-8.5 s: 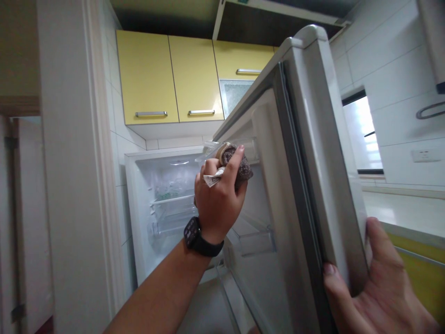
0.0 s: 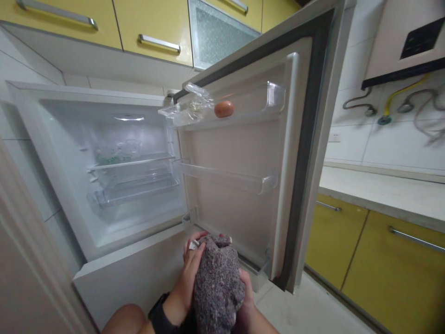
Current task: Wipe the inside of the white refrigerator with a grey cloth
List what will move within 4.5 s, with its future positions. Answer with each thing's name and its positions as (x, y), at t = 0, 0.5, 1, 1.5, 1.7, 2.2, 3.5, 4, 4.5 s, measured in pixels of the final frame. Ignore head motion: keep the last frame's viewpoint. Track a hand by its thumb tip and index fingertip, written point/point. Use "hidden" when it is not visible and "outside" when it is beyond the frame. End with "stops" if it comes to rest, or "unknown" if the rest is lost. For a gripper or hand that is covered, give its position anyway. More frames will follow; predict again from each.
grey cloth: (218, 283) (235, 278) outside (345, 56) (331, 102) (316, 199) (359, 89) (362, 22) (355, 15)
right hand: (237, 264)/(222, 274) (257, 272)/(232, 246) (440, 126)/outside (323, 85)/(343, 53) (312, 129)/(318, 102) (308, 215)/(316, 195) (356, 101)/(385, 60) (369, 18)/outside (366, 0)/outside

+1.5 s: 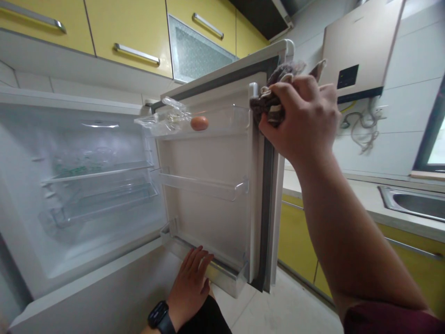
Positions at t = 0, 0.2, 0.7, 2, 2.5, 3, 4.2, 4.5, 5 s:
grey cloth: (282, 93) (277, 124) (276, 201) (294, 116) (292, 70) (288, 64) (289, 108) (289, 115) (289, 125)
right hand: (268, 113)/(282, 89) (266, 145)/(268, 123) (271, 215)/(275, 198) (293, 124)/(307, 98) (295, 69)/(308, 45) (292, 57)/(309, 33) (285, 114)/(294, 96) (286, 122)/(294, 104) (286, 133)/(296, 116)

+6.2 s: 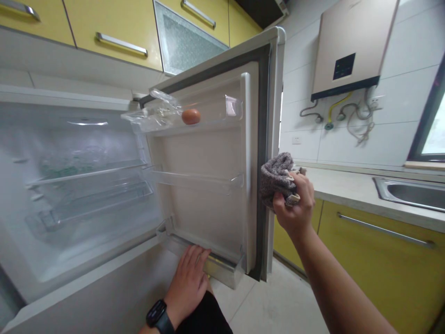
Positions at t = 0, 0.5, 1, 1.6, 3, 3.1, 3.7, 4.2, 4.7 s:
grey cloth: (279, 180) (278, 198) (279, 205) (279, 213) (276, 253) (276, 247) (285, 175) (292, 113) (298, 2)
white refrigerator door: (208, 161) (208, 160) (209, 159) (210, 159) (207, 161) (206, 162) (206, 167) (207, 173) (204, 175)
left hand: (199, 273)/(210, 252) (200, 271)/(211, 250) (201, 270)/(212, 249) (204, 268)/(215, 246) (205, 265)/(217, 244) (204, 264)/(217, 243) (203, 266)/(215, 247) (199, 270)/(213, 252) (197, 273)/(210, 255)
right hand: (276, 193)/(283, 175) (276, 212)/(283, 195) (278, 217)/(284, 201) (278, 224)/(283, 209) (274, 259)/(279, 250) (276, 249)/(281, 241) (289, 170)/(292, 163) (293, 112)/(303, 97) (287, 28)/outside

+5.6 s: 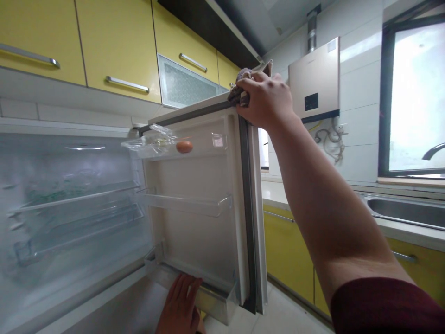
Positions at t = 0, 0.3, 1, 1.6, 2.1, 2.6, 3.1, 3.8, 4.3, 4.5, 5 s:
grey cloth: (246, 85) (244, 92) (242, 123) (243, 154) (243, 174) (244, 194) (244, 210) (241, 179) (238, 134) (237, 133) (239, 165)
left hand: (187, 307)/(201, 282) (187, 305)/(202, 280) (187, 304)/(202, 278) (187, 304)/(203, 278) (187, 303)/(202, 278) (189, 300)/(203, 277) (190, 302)/(202, 278) (192, 298)/(205, 272) (191, 300)/(205, 273) stops
right hand: (236, 106)/(238, 92) (236, 112)/(237, 101) (238, 140)/(236, 135) (241, 169)/(238, 160) (243, 187)/(239, 182) (244, 209)/(239, 203) (247, 227)/(240, 218) (241, 190)/(239, 178) (234, 143)/(238, 130) (234, 141)/(238, 128) (238, 177)/(236, 165)

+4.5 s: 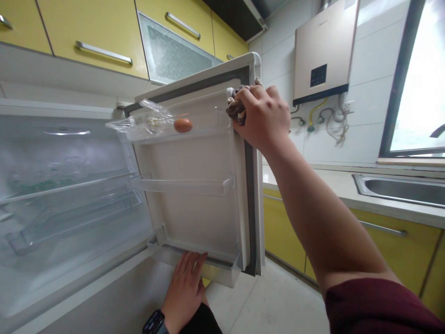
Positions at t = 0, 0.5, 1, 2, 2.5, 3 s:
grey cloth: (240, 105) (242, 144) (247, 200) (253, 260) (254, 266) (253, 270)
left hand: (194, 280)/(206, 255) (192, 282)/(205, 258) (197, 276)/(209, 253) (200, 274)/(210, 252) stops
right hand: (236, 115)/(241, 98) (241, 158)/(238, 144) (245, 211)/(242, 201) (253, 272)/(248, 262) (252, 278)/(249, 268) (252, 282)/(248, 272)

